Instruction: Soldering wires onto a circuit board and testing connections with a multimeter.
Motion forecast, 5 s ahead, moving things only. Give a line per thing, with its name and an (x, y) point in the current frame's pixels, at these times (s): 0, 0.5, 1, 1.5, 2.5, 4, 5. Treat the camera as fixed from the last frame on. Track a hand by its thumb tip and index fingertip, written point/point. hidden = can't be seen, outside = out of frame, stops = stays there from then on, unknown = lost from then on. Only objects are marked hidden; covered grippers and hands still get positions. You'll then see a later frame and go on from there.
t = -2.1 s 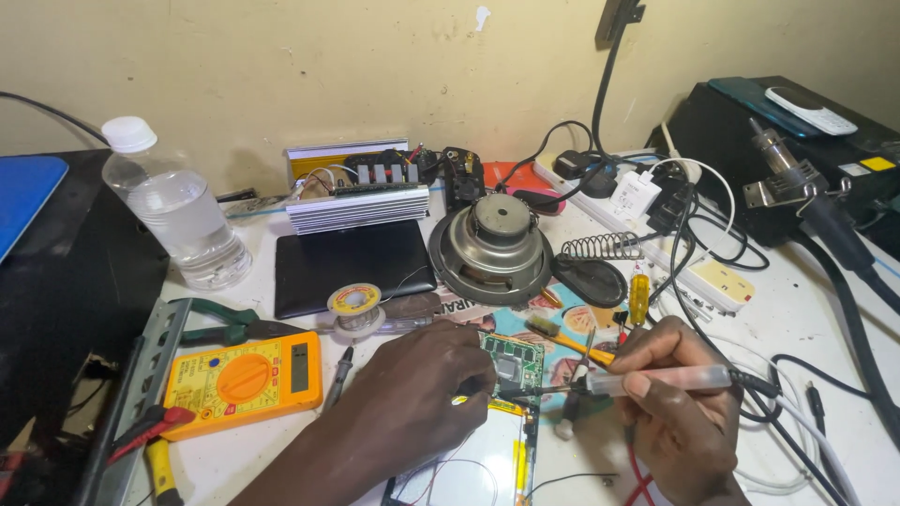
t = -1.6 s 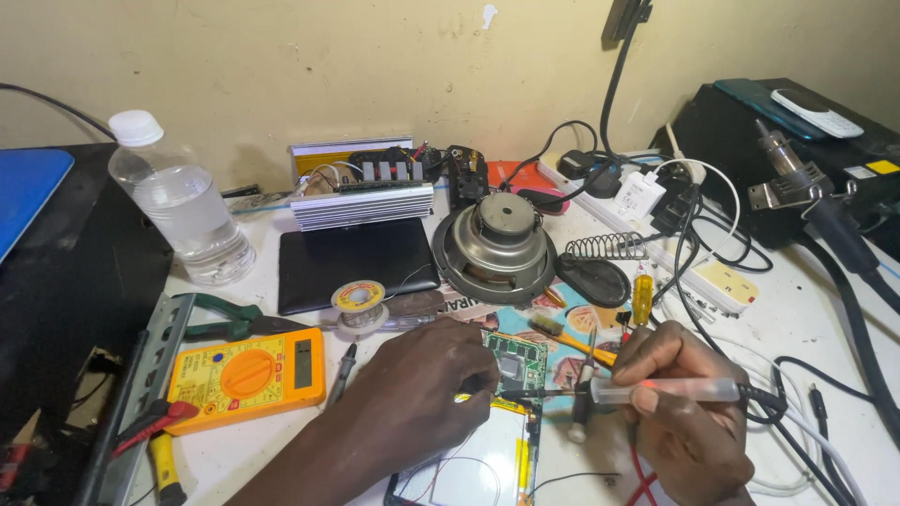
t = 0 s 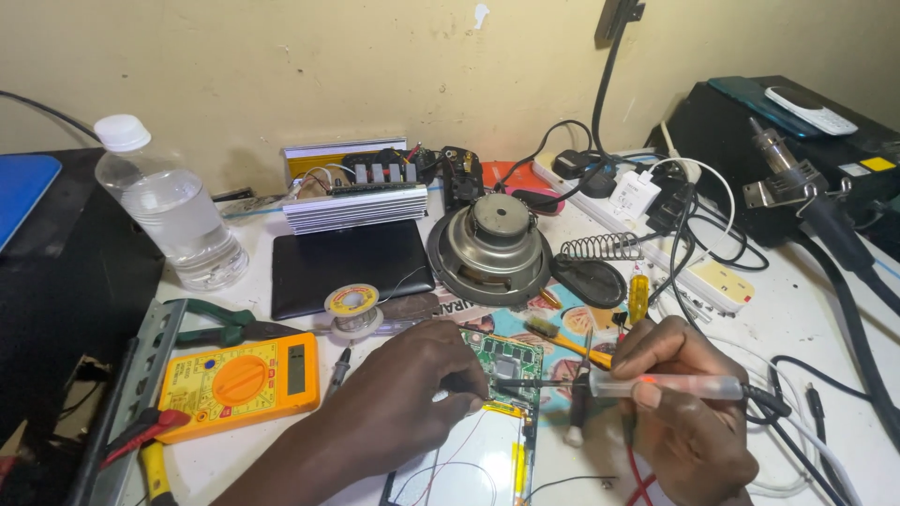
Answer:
soldering iron with translucent handle: (657, 387) (668, 358) (675, 363) (652, 377) (643, 376) (645, 382) (642, 396)
spool of solder wire: (353, 311) (364, 307) hidden hidden hidden (363, 365) (363, 365)
left hand: (474, 400)/(482, 402) (391, 329)/(374, 280) (464, 367)/(462, 381) (436, 400)/(455, 384) (437, 395)/(449, 386) (434, 412)/(456, 416) (425, 409)/(473, 399)
right hand: (650, 393)/(625, 381) (667, 355)/(650, 345) (673, 359)/(655, 355) (641, 374)/(625, 372) (634, 376)/(616, 373) (638, 383)/(612, 376) (635, 400)/(612, 391)

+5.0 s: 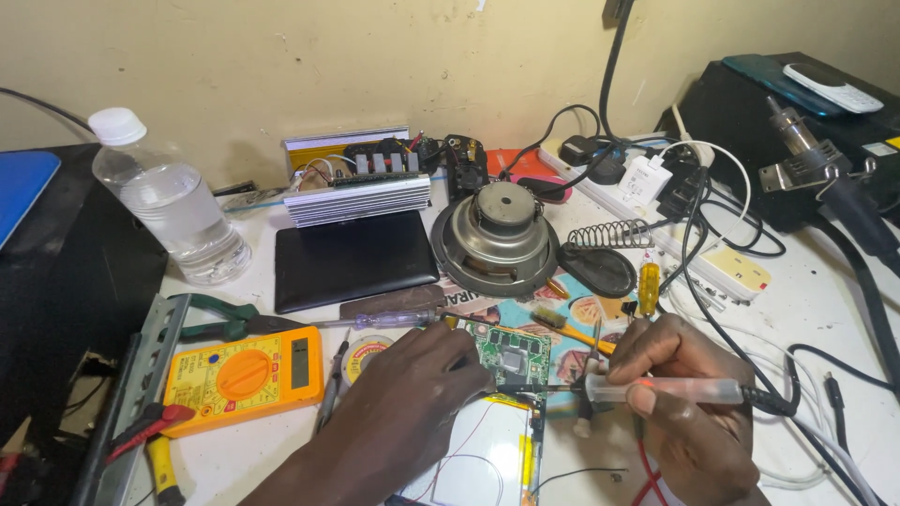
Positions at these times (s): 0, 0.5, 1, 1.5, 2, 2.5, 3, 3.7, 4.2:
soldering iron with translucent handle: (654, 389) (665, 384) (662, 386) (693, 352) (758, 250) (708, 238) stops
left hand: (431, 402)/(479, 392) (437, 419)/(475, 403) (431, 408)/(475, 404) (433, 416)/(473, 404) (462, 404)/(490, 391) (465, 394)/(502, 329) (455, 384)/(467, 346) (526, 439)/(431, 316) (456, 380)/(404, 318)
right hand: (647, 394)/(623, 384) (660, 388)/(631, 376) (655, 390)/(628, 381) (688, 345)/(675, 338) (757, 235)/(765, 246) (692, 232)/(688, 234) (534, 380)/(532, 356) (520, 394)/(496, 323) (489, 375)/(478, 293)

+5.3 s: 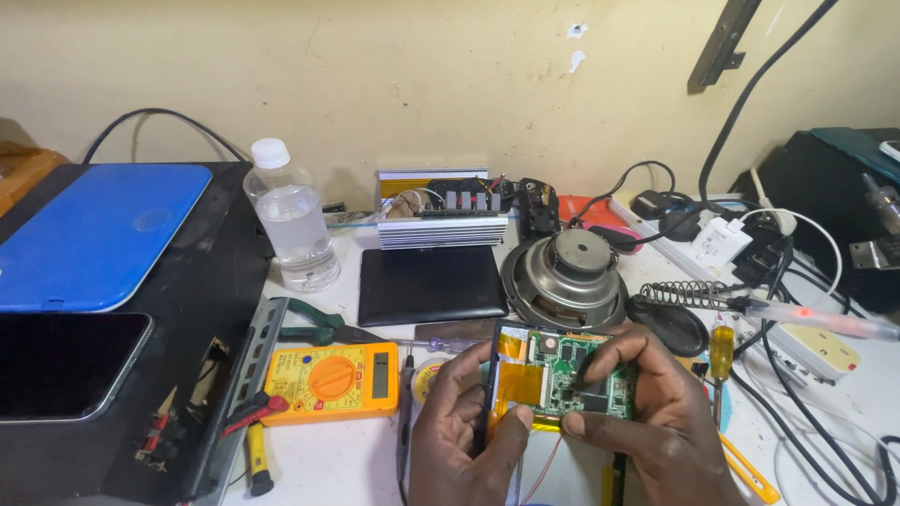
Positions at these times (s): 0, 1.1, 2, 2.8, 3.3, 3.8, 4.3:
opened tablet with green circuit board and wires: (555, 429) (603, 378) (602, 381) (631, 373) (633, 371) (628, 379) (628, 393)
left hand: (523, 410)/(494, 346) (544, 430)/(537, 412) (534, 418)/(521, 414) (520, 429)/(506, 422) (526, 428)/(511, 425) (528, 434)/(515, 425) (553, 451)/(537, 433)
right hand: (565, 412)/(599, 376) (658, 333)/(656, 288) (664, 336)/(665, 289) (703, 337)/(700, 277) (706, 337)/(703, 278) (693, 336)/(688, 283) (692, 347)/(682, 286)

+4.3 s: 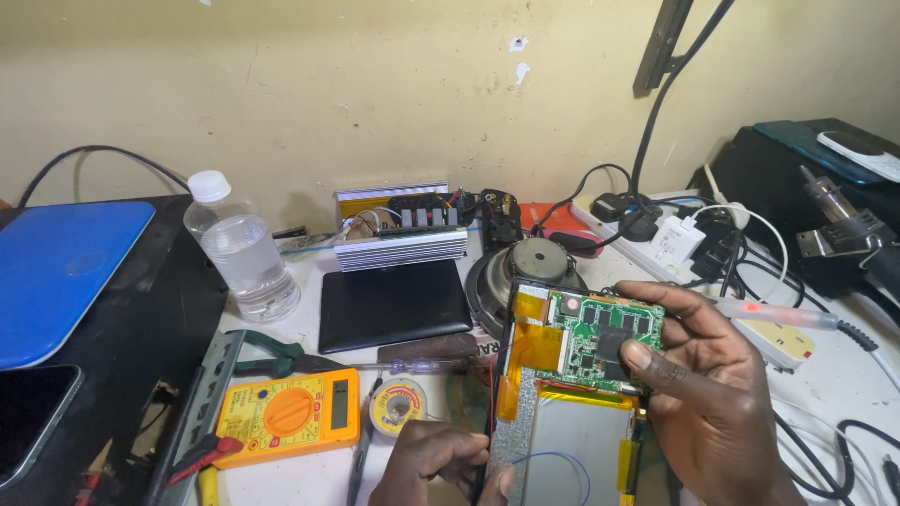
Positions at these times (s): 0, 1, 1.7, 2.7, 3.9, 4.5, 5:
opened tablet with green circuit board and wires: (577, 402) (518, 450) (517, 455) (573, 388) (576, 400) (555, 416) (554, 417)
left hand: (515, 465)/(499, 448) (473, 414)/(456, 383) (458, 421)/(453, 393) (514, 461)/(497, 396) (544, 492)/(495, 375) (539, 480)/(486, 380) (534, 476)/(475, 385)
right hand: (633, 350)/(625, 288) (553, 389)/(545, 338) (552, 391)/(540, 340) (624, 335)/(626, 283) (620, 338)/(625, 288) (602, 354)/(604, 303) (619, 348)/(608, 302)

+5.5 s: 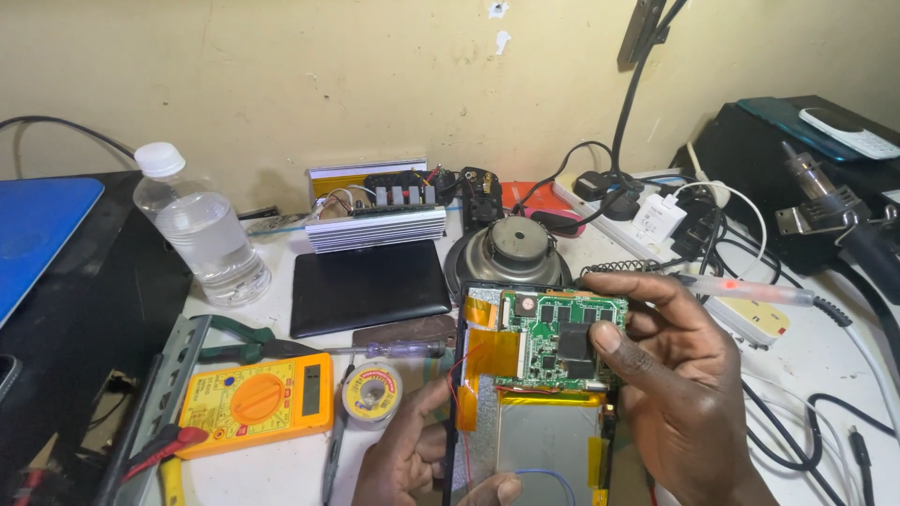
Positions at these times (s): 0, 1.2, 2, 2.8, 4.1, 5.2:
soldering iron with translucent handle: (733, 288) (733, 288) (733, 288) (733, 288) (679, 412) (689, 417)
opened tablet with green circuit board and wires: (534, 405) (509, 440) (511, 459) stops
left hand: (514, 466)/(457, 371) (463, 427)/(453, 403) (470, 436)/(462, 400) (502, 429)/(499, 444) (506, 448)/(499, 446) (503, 442)/(494, 447)
right hand: (602, 332)/(593, 282) (541, 379)/(536, 368) (486, 391)/(488, 386) (690, 334)/(693, 358) (652, 405)/(643, 405) (672, 419)/(650, 412)

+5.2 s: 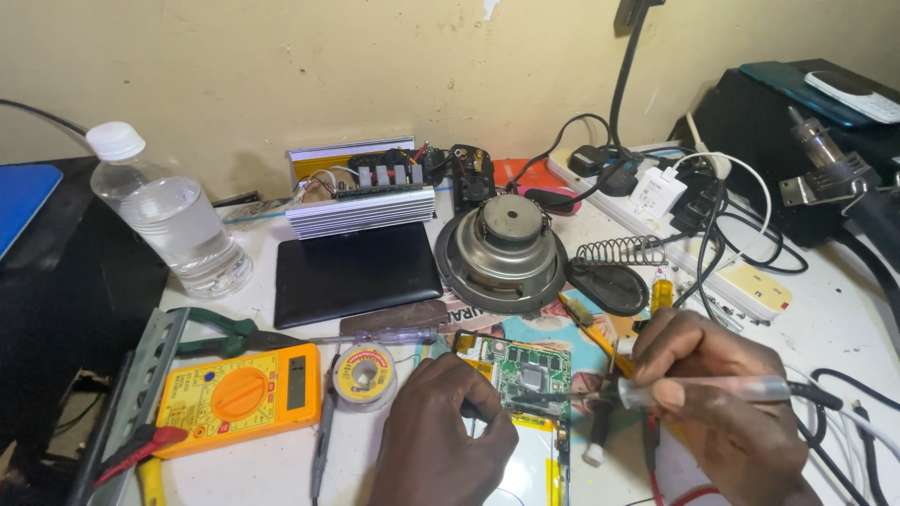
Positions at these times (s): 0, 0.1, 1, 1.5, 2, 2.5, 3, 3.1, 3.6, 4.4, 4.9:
soldering iron with translucent handle: (689, 391) (702, 385) (710, 369) (723, 349) (718, 328) (634, 365) (593, 389) (584, 390) (667, 354) (521, 319) (636, 305)
spool of solder wire: (364, 375) (364, 375) (364, 375) (364, 375) (364, 375) (364, 375) (364, 375) (364, 375) (379, 373) (403, 370) (361, 329)
left hand: (496, 421)/(487, 426) (499, 421)/(489, 427) (492, 426)/(489, 428) outside (523, 430)/(525, 435) (509, 400)/(516, 397) (513, 408)/(516, 406) (511, 415)/(511, 412) (416, 362)/(439, 332) (408, 370)/(395, 342) (353, 318)/(378, 274)
right hand: (671, 393)/(648, 386) (686, 378)/(659, 376) (686, 360)/(670, 360) (712, 335)/(696, 333) (746, 289)/(672, 296) (580, 390)/(575, 334) (533, 413)/(531, 350) (536, 414)/(528, 357) (630, 341)/(622, 310) (466, 325)/(473, 312) (585, 263)/(541, 256)

